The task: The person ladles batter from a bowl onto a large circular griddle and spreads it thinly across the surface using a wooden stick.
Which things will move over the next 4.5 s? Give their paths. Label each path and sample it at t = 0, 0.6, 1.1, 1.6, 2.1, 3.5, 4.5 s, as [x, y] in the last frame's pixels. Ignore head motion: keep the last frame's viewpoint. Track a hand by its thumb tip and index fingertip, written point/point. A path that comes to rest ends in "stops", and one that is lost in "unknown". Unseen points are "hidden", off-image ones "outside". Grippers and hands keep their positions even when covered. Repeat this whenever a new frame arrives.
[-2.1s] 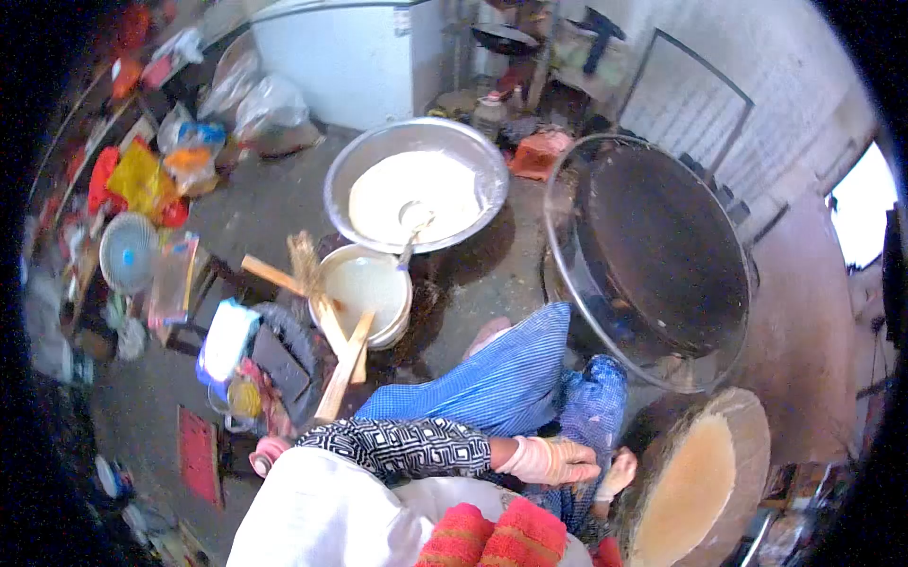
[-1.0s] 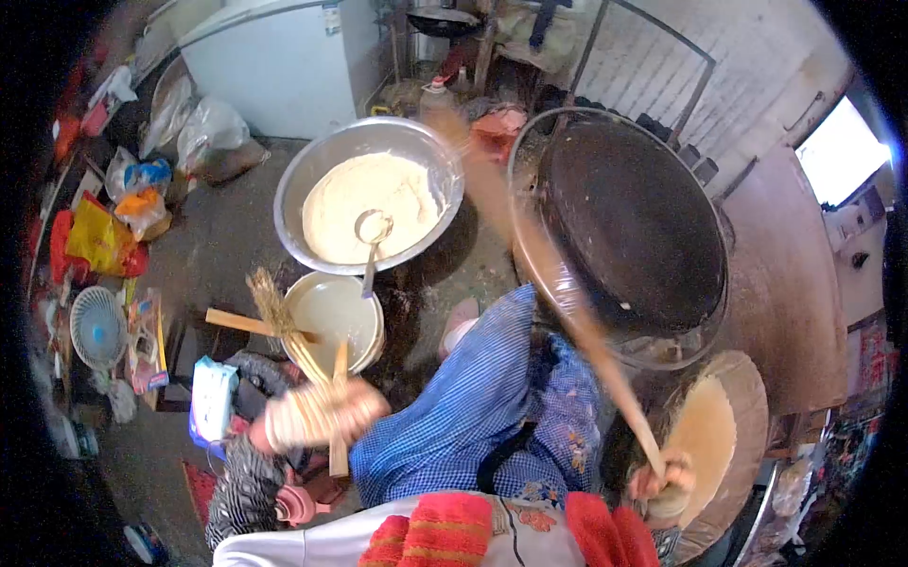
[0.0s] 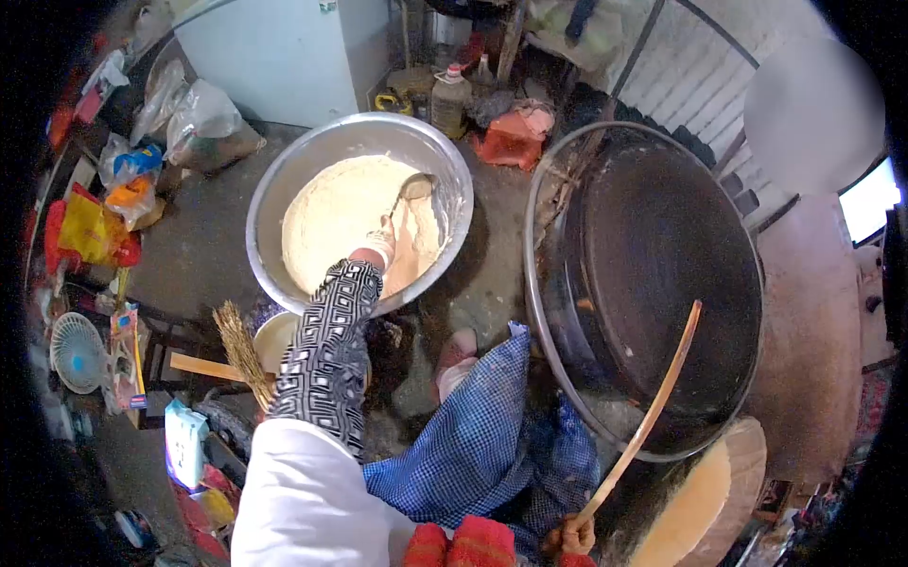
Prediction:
long wooden spreading stick: [650, 420] [668, 442] [622, 400] [717, 384] [736, 372] [694, 396] [691, 383]
metal ladle with blue handle: [397, 210] [421, 275] [322, 308] [465, 265] [651, 361] [333, 327] [333, 324]
left hand: [391, 227]/[382, 229] [409, 302]/[418, 314] [309, 342]/[307, 348] [453, 483]/[465, 427] [596, 413]/[643, 403] [461, 389]/[466, 359] [585, 451]/[601, 425]
right hand: [569, 523]/[574, 517] [606, 538]/[576, 523] [552, 510]/[550, 506] [655, 446]/[657, 452] [679, 434]/[683, 437] [663, 457]/[661, 459] [664, 452]/[667, 453]

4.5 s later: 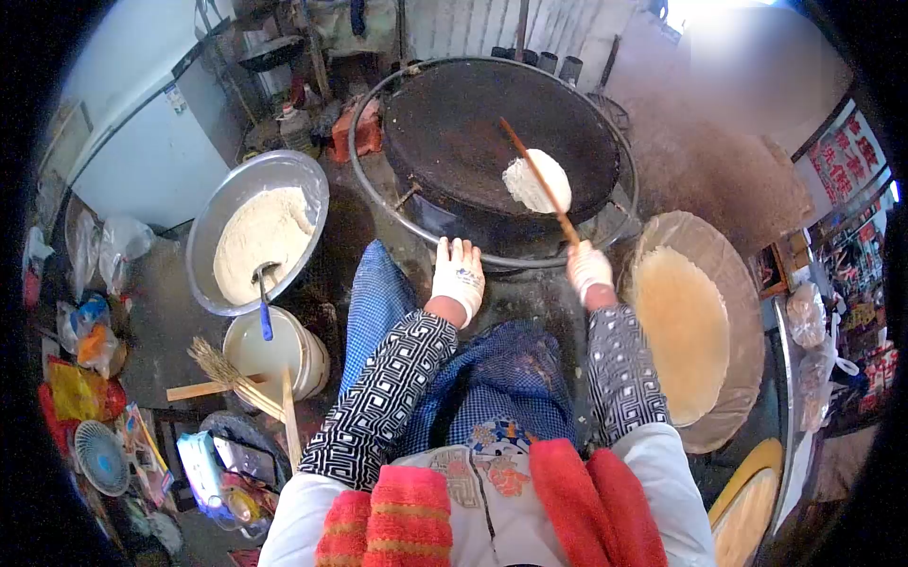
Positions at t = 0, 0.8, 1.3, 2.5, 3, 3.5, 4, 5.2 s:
long wooden spreading stick: [541, 183] [530, 179] [545, 171] [570, 175] [557, 182] [518, 187] [557, 172] [566, 173]
left hand: [472, 269]/[474, 245] [447, 265]/[439, 234] [422, 244]/[420, 225] [438, 264]/[429, 228] [469, 272]/[459, 240] [437, 253]/[430, 227] [402, 234]/[397, 215] [431, 257]/[428, 230]
right hand: [567, 249]/[576, 252] [574, 242]/[583, 247] [578, 239]/[585, 244] [593, 232]/[597, 233] [584, 247]/[592, 250] [569, 252]/[578, 252] [585, 234]/[595, 236] [597, 235]/[606, 239]

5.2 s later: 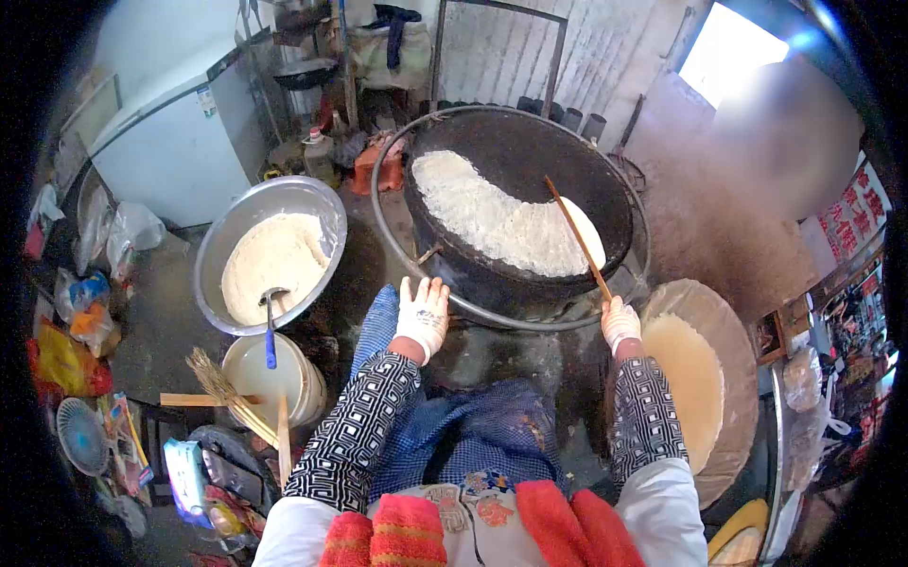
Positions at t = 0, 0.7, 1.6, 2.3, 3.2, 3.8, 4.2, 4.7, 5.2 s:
long wooden spreading stick: [580, 241] [560, 237] [556, 237] [577, 242] [583, 239] [578, 240] [581, 244] [579, 244] [553, 235]
large round black griddle with metal ring: [518, 198] [518, 197] [518, 202] [505, 207] [512, 206] [511, 205] [532, 202] stops
left hand: [442, 313]/[441, 286] [486, 336]/[484, 307] [434, 298]/[432, 275] [471, 321]/[473, 300] [428, 289]/[427, 270] [486, 330]/[481, 303] [465, 325]/[464, 297] [435, 310]/[433, 279] [482, 335]/[475, 303]

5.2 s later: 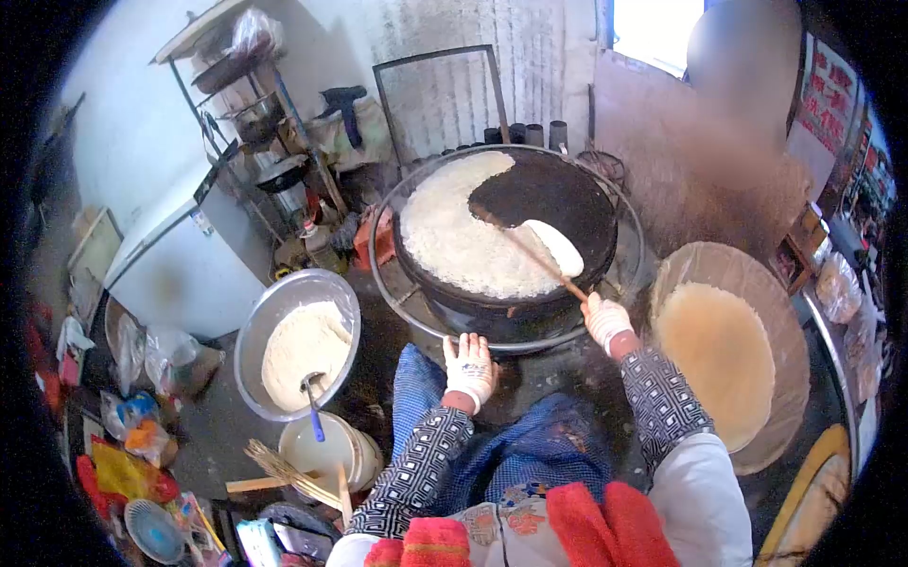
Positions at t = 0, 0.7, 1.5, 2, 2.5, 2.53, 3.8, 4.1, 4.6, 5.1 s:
long wooden spreading stick: [532, 255] [557, 253] [520, 268] [556, 245] [529, 273] [553, 261] stops
large round black griddle with metal ring: [505, 230] [490, 237] [482, 242] [483, 241] [479, 244] [477, 245] [485, 244] [501, 229] [507, 229] [510, 229]
left hand: [494, 365]/[480, 339] [450, 351]/[440, 327] [471, 357]/[469, 338] [442, 348]/[441, 330] [477, 353]/[469, 332] [478, 355]/[470, 334] [487, 364]/[483, 341] [465, 357]/[462, 337] [451, 354]/[441, 328] [452, 352]/[438, 327]
right hand: [586, 305]/[594, 306] [598, 312]/[605, 312] [580, 314]/[592, 315] [595, 293]/[605, 293] [587, 325]/[597, 325] [592, 319]/[603, 319] [598, 302]/[605, 301] [593, 298]/[601, 303] [594, 299]/[603, 303] [595, 305]/[604, 306]

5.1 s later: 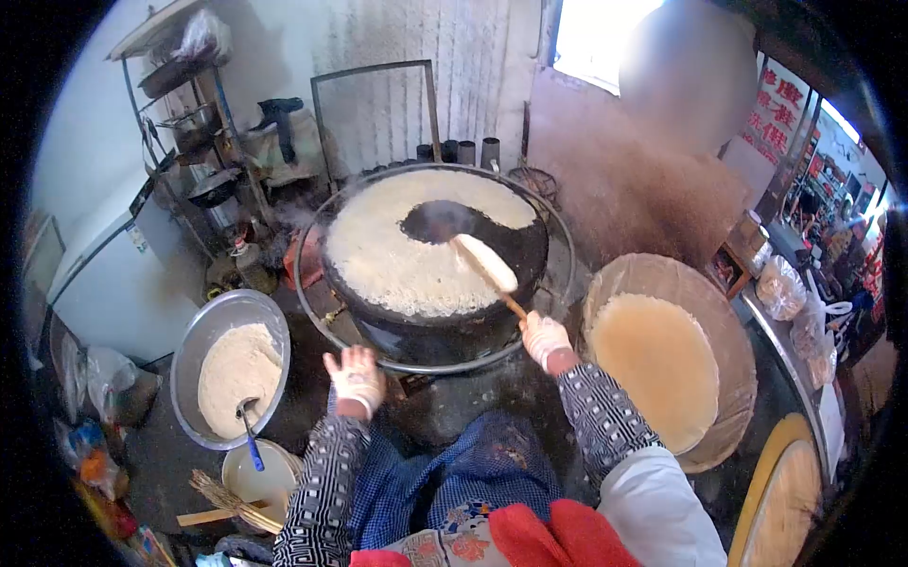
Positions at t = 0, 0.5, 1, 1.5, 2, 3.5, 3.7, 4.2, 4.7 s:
long wooden spreading stick: [485, 275] [485, 267] [494, 271] [483, 271] [455, 284] [511, 379] [501, 353] [462, 326] [479, 311]
large round black griddle with metal ring: [436, 248] [424, 252] [421, 255] [412, 257] [414, 258] [442, 266] [441, 274] [436, 284] [441, 298]
left hand: [381, 376]/[365, 350] [412, 391]/[400, 362] [384, 377]/[373, 355] [421, 386]/[409, 358] [386, 374]/[383, 355] [392, 393]/[378, 365] [450, 399]/[440, 373] [412, 392]/[403, 372] [430, 407]/[421, 387]
right hand: [524, 322]/[534, 323] [525, 316]/[534, 319] [536, 319]/[546, 322] [524, 326]/[534, 325] [513, 330]/[524, 331] [575, 435]/[583, 430] [562, 411]/[572, 406] [526, 375]/[534, 372] [524, 356]/[532, 356]

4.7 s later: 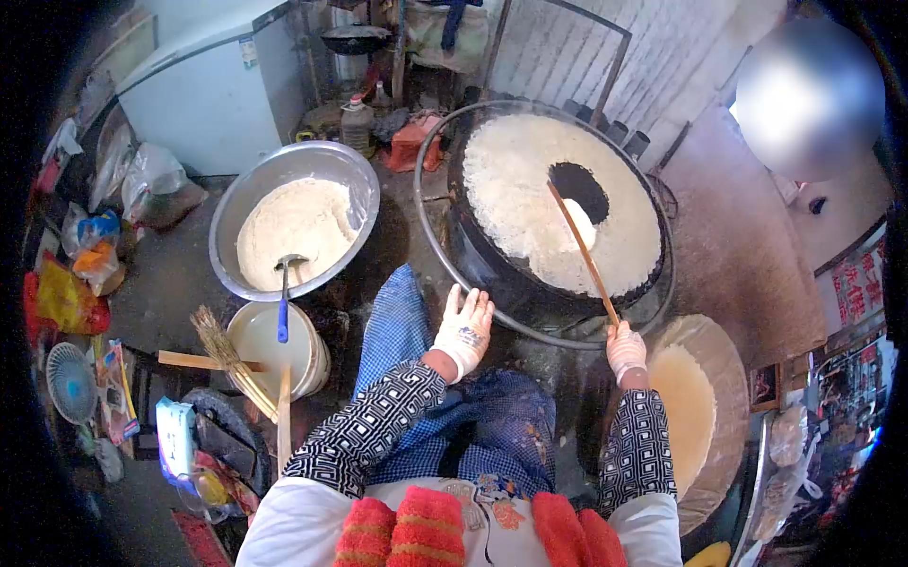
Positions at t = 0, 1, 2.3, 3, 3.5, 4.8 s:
long wooden spreading stick: [586, 255] [610, 250] [611, 213] [620, 191] [590, 197] [560, 161]
large round black griddle with metal ring: [559, 210] [583, 207] [588, 175] [578, 155] [574, 144] [558, 163]
left hand: [488, 331]/[489, 302] [449, 268]/[450, 241] [443, 232]/[444, 212] [456, 268]/[456, 232] [486, 255]/[487, 221] [408, 190]/[408, 192]
right hand: [612, 328]/[619, 332] [628, 323]/[634, 326] [648, 289]/[650, 300] [654, 268]/[660, 278] [633, 272]/[642, 282] [602, 238]/[602, 243]

